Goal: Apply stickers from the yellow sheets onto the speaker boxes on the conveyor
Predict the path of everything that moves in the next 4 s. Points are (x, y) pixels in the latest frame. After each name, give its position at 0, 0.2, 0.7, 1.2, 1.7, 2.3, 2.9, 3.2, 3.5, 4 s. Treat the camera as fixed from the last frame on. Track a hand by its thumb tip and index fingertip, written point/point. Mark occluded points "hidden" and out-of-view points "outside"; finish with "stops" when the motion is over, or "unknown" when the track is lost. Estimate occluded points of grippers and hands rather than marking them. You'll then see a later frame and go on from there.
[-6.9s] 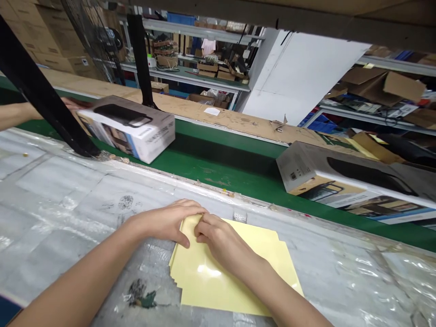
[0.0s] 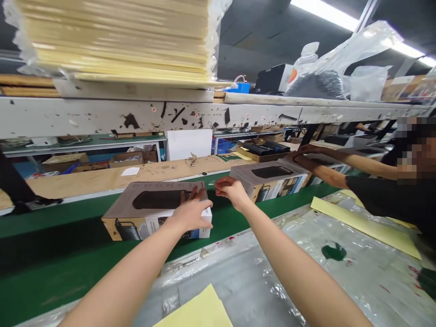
stack of yellow sticker sheets: (199, 312) (199, 312) (199, 312) (199, 312) (199, 312) outside outside outside outside outside
printed speaker box: (158, 211) (156, 211) (153, 212) (149, 213) (145, 214) (145, 218) stops
left hand: (209, 229)/(213, 210) (209, 228)/(211, 210) (206, 230)/(208, 210) (202, 231)/(206, 211) (199, 230)/(201, 213) outside outside outside outside outside
right hand: (213, 185)/(218, 183) (207, 188)/(212, 184) (198, 191)/(204, 190) (208, 215)/(195, 196) (222, 245)/(209, 238) outside/(184, 312) outside outside outside outside

